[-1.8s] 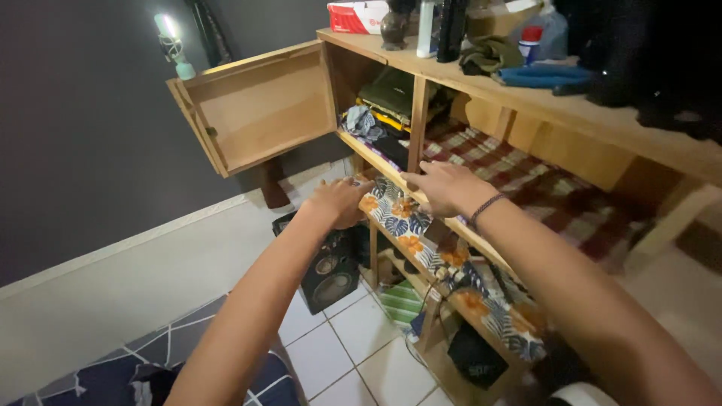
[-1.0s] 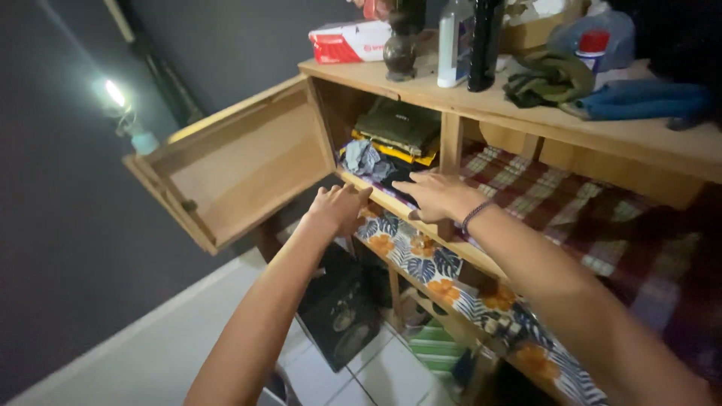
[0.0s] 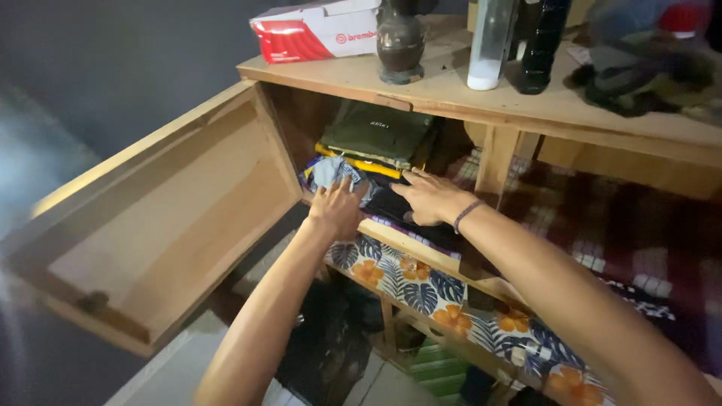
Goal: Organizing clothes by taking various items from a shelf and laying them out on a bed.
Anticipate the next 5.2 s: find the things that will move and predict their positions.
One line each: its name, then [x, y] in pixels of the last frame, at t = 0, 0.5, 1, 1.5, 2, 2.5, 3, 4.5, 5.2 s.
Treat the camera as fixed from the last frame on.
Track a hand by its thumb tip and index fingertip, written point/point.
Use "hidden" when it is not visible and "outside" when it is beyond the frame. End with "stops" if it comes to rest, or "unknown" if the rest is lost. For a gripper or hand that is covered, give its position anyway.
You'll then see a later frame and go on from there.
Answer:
bundle of folded olive green and dark patterned clothes: [378, 132] [378, 132] [378, 123] [390, 115] [388, 114] [382, 114] [385, 119] stops
left hand: [363, 218]/[366, 183] [361, 169]/[368, 141] [370, 161]/[371, 127] [373, 130]/[380, 124] [369, 135]/[367, 133] [368, 135]/[366, 129] [375, 131]/[373, 131] [379, 130]/[381, 129] [373, 121]/[382, 95]
right hand: [407, 221]/[392, 185] [390, 177]/[391, 138] [390, 163]/[389, 125] [396, 135]/[401, 132] [385, 137]/[398, 130] [389, 137]/[400, 128] [392, 148]/[399, 125] [400, 135]/[407, 123] [416, 112]/[417, 107]

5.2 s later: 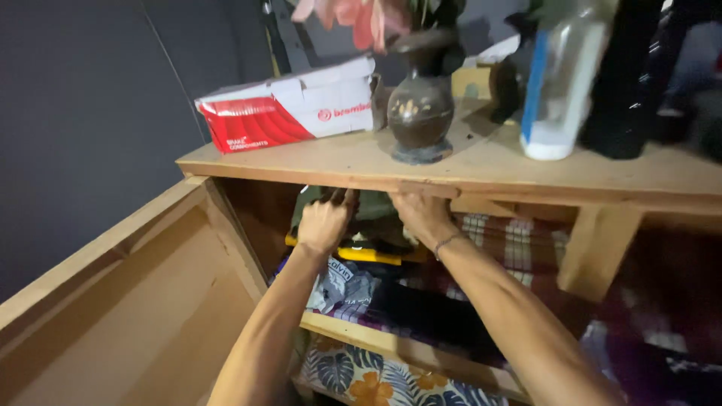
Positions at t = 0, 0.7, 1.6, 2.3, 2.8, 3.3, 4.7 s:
bundle of folded olive green and dark patterned clothes: [368, 214] [342, 258] outside outside hidden hidden outside
left hand: [342, 207]/[349, 174] [329, 277]/[338, 248] unknown
right hand: [398, 190]/[398, 184] [411, 238]/[402, 229] outside unknown

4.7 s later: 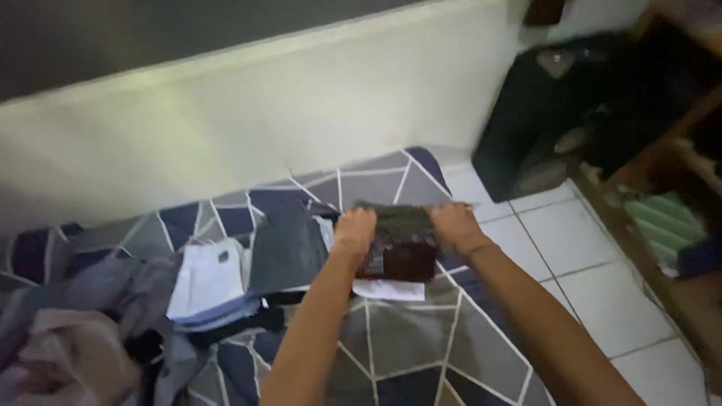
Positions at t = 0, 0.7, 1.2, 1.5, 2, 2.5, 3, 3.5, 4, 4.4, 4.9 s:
bundle of folded olive green and dark patterned clothes: [400, 235] [389, 245] [398, 249] [398, 249] [398, 249] [398, 249] [398, 249] [398, 249] hidden hidden hidden
left hand: [369, 228]/[370, 225] [354, 274]/[352, 270] [376, 244]/[383, 210] [405, 235]/[419, 189] [681, 189]/outside unknown
right hand: [440, 236]/[438, 226] [414, 275]/[415, 263] [435, 241]/[438, 206] [485, 219]/[494, 156] outside unknown

